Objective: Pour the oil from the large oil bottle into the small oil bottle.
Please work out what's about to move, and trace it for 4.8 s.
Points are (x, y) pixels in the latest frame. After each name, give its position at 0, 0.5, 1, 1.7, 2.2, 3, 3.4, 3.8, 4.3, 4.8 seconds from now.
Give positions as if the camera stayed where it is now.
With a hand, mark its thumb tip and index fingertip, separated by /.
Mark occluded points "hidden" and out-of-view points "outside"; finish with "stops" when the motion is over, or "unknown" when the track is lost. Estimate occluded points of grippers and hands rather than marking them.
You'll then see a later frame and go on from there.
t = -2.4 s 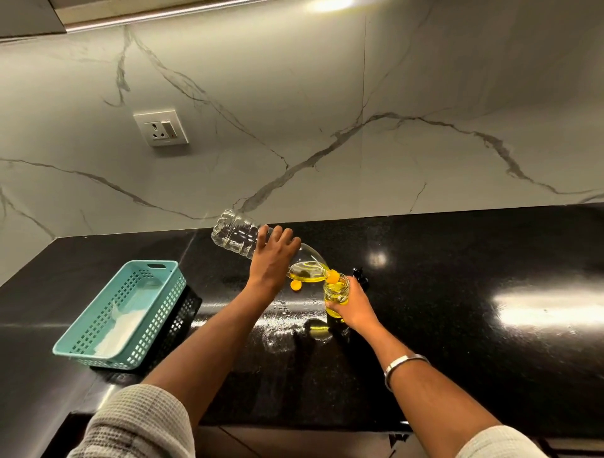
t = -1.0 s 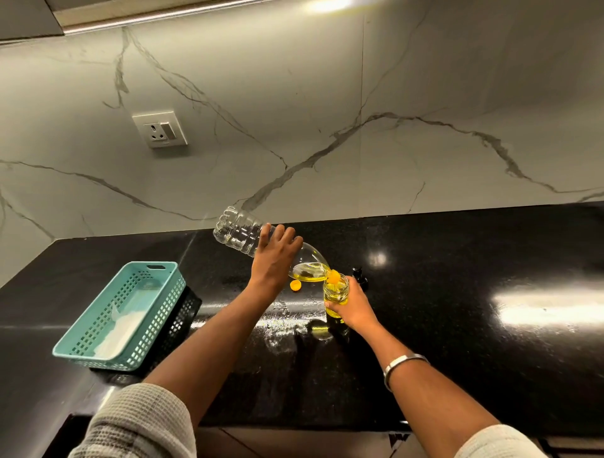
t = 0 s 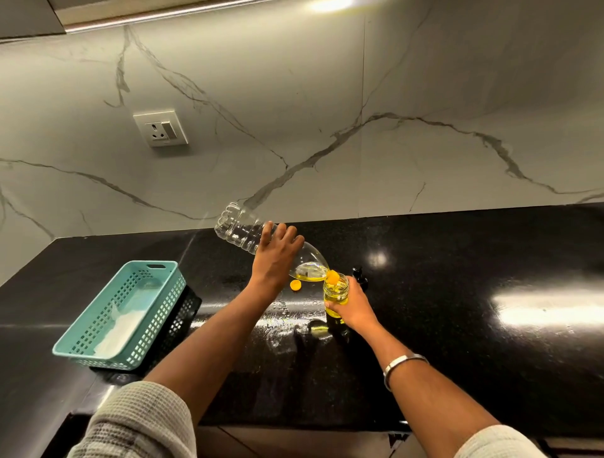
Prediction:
large clear plastic oil bottle: (276, 246) (277, 243) (278, 243) (278, 242) (280, 239) (284, 233) (286, 231) (286, 232) (282, 240) (268, 261)
left hand: (282, 273)/(293, 250) (282, 268)/(295, 247) (282, 269)/(297, 248) (287, 265)/(296, 246) (286, 268)/(298, 246) (288, 258)/(305, 235) (289, 256)/(308, 235) (289, 256)/(307, 236) (285, 268)/(300, 247) (279, 270)/(291, 248)

